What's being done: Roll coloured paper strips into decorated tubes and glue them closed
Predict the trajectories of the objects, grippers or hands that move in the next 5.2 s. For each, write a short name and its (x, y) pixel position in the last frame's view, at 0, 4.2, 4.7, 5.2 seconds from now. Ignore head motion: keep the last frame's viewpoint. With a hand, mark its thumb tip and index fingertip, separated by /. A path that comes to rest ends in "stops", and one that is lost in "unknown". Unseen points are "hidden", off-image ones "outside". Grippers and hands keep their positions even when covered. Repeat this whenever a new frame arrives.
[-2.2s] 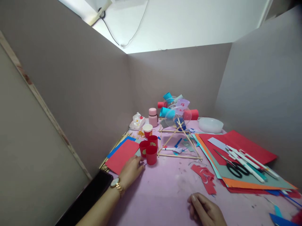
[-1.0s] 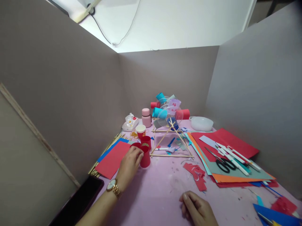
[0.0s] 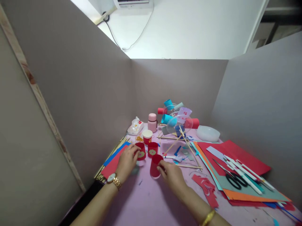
red paper tube: hidden (193, 208) (190, 203) (188, 203)
red cup: (156, 166) (152, 159) stops
red cup with gold decoration: (140, 151) (146, 149) stops
right hand: (160, 167)/(157, 171) (199, 200)/(197, 205) (200, 210)/(197, 220) (197, 210)/(194, 219)

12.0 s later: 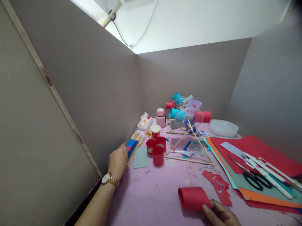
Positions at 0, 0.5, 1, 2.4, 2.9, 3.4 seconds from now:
red paper tube: hidden hidden hidden (194, 190) (195, 193) (192, 198)
stack of red, blue and green paper sheets: (130, 147) (126, 152) stops
left hand: (129, 153)/(126, 148) (145, 167)/(143, 161) (148, 172)/(150, 168) (190, 191)/(190, 197) unknown

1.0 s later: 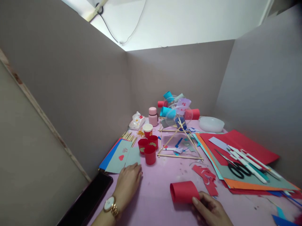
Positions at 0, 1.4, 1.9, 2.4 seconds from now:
red paper tube: hidden (184, 187) (185, 190) (182, 195)
left hand: (140, 174)/(142, 169) (181, 189)/(181, 194) unknown

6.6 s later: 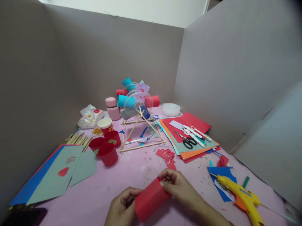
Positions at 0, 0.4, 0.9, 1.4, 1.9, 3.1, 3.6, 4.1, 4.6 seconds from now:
red paper tube: (152, 199) (154, 197) (149, 192) (149, 181) (145, 188) (147, 191) stops
right hand: (157, 183)/(159, 182) (157, 189)/(162, 192) (158, 181)/(157, 182) (157, 185)/(161, 197) (156, 184)/(158, 195) (156, 184)/(159, 193) (158, 184)/(158, 193) (159, 181)/(159, 192) (157, 184)/(159, 195)

